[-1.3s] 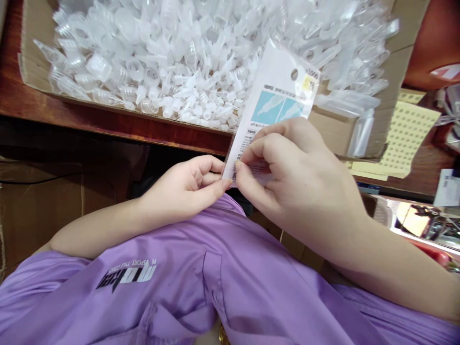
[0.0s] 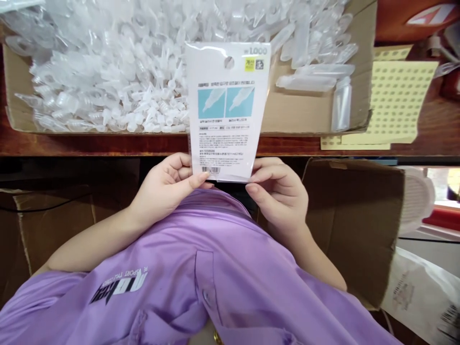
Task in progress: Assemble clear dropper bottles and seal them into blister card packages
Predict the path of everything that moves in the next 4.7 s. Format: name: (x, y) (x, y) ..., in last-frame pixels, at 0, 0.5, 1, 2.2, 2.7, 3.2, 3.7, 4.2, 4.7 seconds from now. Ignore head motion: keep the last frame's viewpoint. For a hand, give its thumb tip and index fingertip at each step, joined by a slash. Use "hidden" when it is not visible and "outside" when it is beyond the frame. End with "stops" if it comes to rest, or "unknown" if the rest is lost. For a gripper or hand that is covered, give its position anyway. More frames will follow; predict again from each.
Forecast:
sealed blister card package: (226, 113) (215, 121) (202, 130) (221, 194) (241, 212) hidden hidden hidden hidden
clear dropper bottle: (306, 83) (306, 83) (306, 83) (306, 83) (306, 83) (306, 83) (306, 83) (306, 83) (284, 89)
left hand: (213, 175)/(206, 168) (212, 186)/(211, 178) (216, 176)/(213, 174) (219, 175)/(213, 185) (253, 171)/(237, 191) unknown
right hand: (242, 186)/(248, 182) (246, 180)/(249, 183) (242, 180)/(250, 187) (250, 195)/(259, 189) (260, 202)/(255, 202) unknown

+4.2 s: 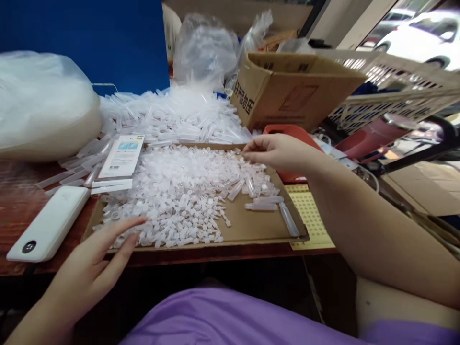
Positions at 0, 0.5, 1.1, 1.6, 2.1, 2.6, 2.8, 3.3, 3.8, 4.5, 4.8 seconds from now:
clear dropper bottle: (262, 206) (254, 211) (291, 217) (286, 215) (228, 261) (195, 293) (191, 289) (197, 293) (216, 294) (220, 288) (218, 286)
clear dropper bottle: (236, 190) (236, 190) (236, 190) (242, 200) (210, 264) (189, 289) (186, 286) (193, 287) (206, 293) (209, 290) (207, 282)
white nozzle tip: hidden hidden hidden hidden hidden hidden hidden (196, 257) (215, 276) (221, 278) (221, 262)
left hand: (134, 243)/(143, 222) (203, 203)/(200, 200) (245, 175)/(236, 176) (252, 204)/(239, 206) (230, 270)/(235, 264) (200, 293)/(207, 285) (196, 287)/(203, 283) (202, 294)/(210, 285) (223, 304)/(217, 318) (229, 303)/(227, 299) (227, 286)/(230, 284)
right hand: (247, 152)/(248, 153) (253, 211)/(256, 213) (289, 203)/(279, 196) (297, 206)/(292, 195) (230, 247)/(227, 229) (200, 240)/(196, 238) (201, 233)/(198, 235) (199, 258)/(195, 255) (213, 276)/(218, 275) (222, 274)/(222, 275) (225, 226)/(229, 220)

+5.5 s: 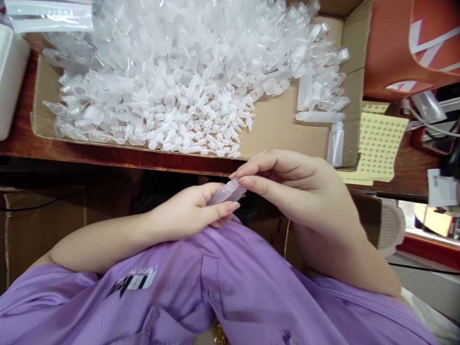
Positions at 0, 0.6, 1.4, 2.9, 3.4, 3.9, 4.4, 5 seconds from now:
clear dropper bottle: (236, 195) (229, 197) (226, 203) (232, 189) (250, 223) (250, 230) (252, 237) (251, 237)
clear dropper bottle: (224, 194) (220, 195) (211, 196) (214, 188) (232, 215) (234, 217) (236, 224) (237, 224)
white nozzle tip: hidden hidden (244, 176) (228, 153) (267, 186) (273, 194) (274, 202) (276, 213)
white nozzle tip: (235, 179) (235, 187) (222, 171) (212, 153) (246, 178) (252, 186) (257, 198) (257, 201)
clear pointed cap: hidden hidden hidden (311, 181) (273, 177) (273, 194) (273, 212) (275, 212)
left hand: (244, 206)/(231, 211) (245, 206)/(232, 215) (242, 206)/(246, 201) (236, 173)/(251, 178) (268, 222)/(274, 217) (270, 231)/(274, 228) (271, 240)/(273, 236) (276, 243)/(258, 253)
right hand: (235, 179)/(237, 181) (238, 191)/(242, 196) unknown

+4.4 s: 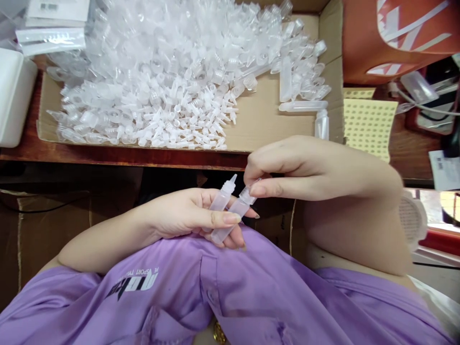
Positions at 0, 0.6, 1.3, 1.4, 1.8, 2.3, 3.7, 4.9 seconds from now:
clear dropper bottle: (231, 218) (230, 218) (219, 203) (219, 199) (211, 200) (212, 208) (223, 222) (219, 197)
clear dropper bottle: (217, 208) (217, 207) (206, 192) (205, 192) (199, 194) (200, 199) (211, 214) (203, 193)
white nozzle tip: (249, 184) (251, 194) (238, 170) (234, 167) (224, 169) (228, 179) hidden (230, 159)
white nozzle tip: (233, 181) (232, 183) (216, 163) (213, 160) (206, 163) (211, 171) hidden (204, 157)
clear pointed cap: (249, 194) (251, 194) (237, 172) (233, 169) (223, 170) (227, 181) (242, 204) (229, 161)
clear pointed cap: hidden hidden (249, 79) (249, 79) (252, 93) (254, 94) (224, 196) (202, 161)
left hand: (245, 217)/(253, 218) (249, 219)/(238, 234) (236, 199)/(240, 203) (233, 196)/(241, 196) (224, 194)/(235, 196) (223, 201)/(236, 207) (240, 225)/(240, 235) (231, 188)/(240, 191)
right hand: (250, 198)/(252, 196) (245, 208)/(245, 202) (239, 143)/(235, 144) (249, 94)/(251, 92) (249, 102)/(252, 89) (250, 108)/(251, 105) (216, 193)/(228, 196) (247, 142)/(225, 144)

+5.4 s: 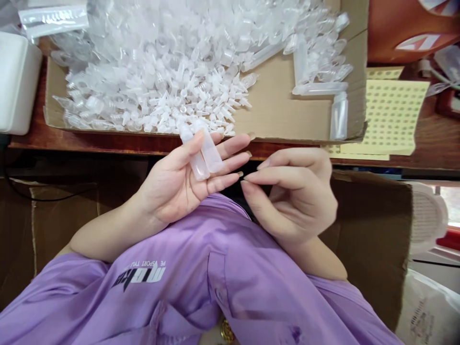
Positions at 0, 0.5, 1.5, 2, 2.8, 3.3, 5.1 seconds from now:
clear dropper bottle: (210, 151) (211, 154) (221, 159) (220, 165) (216, 167) (214, 165) (315, 147)
clear dropper bottle: (196, 158) (197, 161) (203, 163) (205, 169) (203, 171) (201, 170) (298, 163)
clear pointed cap: (200, 128) (202, 129) (207, 136) (203, 143) (200, 146) (197, 143) hidden
clear pointed cap: (186, 134) (188, 134) (194, 139) (192, 144) (187, 147) (185, 145) hidden
left hand: (204, 134)/(230, 128) (204, 136)/(230, 130) (219, 143)/(232, 148) (222, 146)/(230, 153) (221, 147)/(225, 156) (222, 146)/(226, 156) (158, 153)/(159, 131)
right hand: (243, 183)/(236, 177) (225, 182)/(214, 175) (243, 189)/(238, 188) (235, 192)/(231, 187) (237, 189)/(229, 189) (241, 189)/(228, 187) (275, 177)/(243, 148)

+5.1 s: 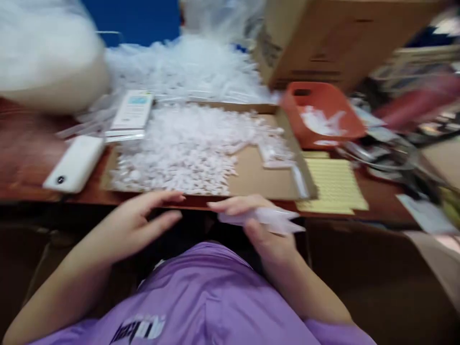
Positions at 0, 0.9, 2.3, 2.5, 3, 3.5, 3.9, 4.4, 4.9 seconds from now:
clear dropper bottle: (262, 215) (221, 219) (229, 247) (228, 247) (237, 239) (241, 238) (242, 239) (241, 233) hidden
clear dropper bottle: (257, 222) (216, 225) (219, 243) (218, 242) (227, 237) (223, 232) (229, 242) (230, 239) hidden
clear pointed cap: (289, 215) (237, 222) (227, 232) (226, 231) hidden hidden hidden hidden hidden
clear pointed cap: (291, 227) (233, 226) (217, 225) (216, 225) hidden hidden hidden hidden hidden
printed card in clear sleeve: (132, 111) (129, 109) (203, 172) (207, 175) (209, 185) (206, 183) (211, 189) (214, 190) (215, 190)
left hand: (179, 212)/(180, 197) (116, 110)/(110, 118) (194, 183)/(210, 178) (195, 184)/(214, 182) (231, 214)/(235, 209) (220, 204)/(220, 185) (228, 212)/(226, 189) (235, 215)/(234, 190) (239, 222)/(243, 211)
right hand: (247, 230)/(231, 212) (204, 228)/(192, 223) (208, 251)/(200, 252) (207, 250)/(202, 254) (219, 226)/(205, 223) (266, 281)/(258, 211) (246, 271)/(247, 196) (238, 267)/(241, 197) (235, 227)/(240, 204)

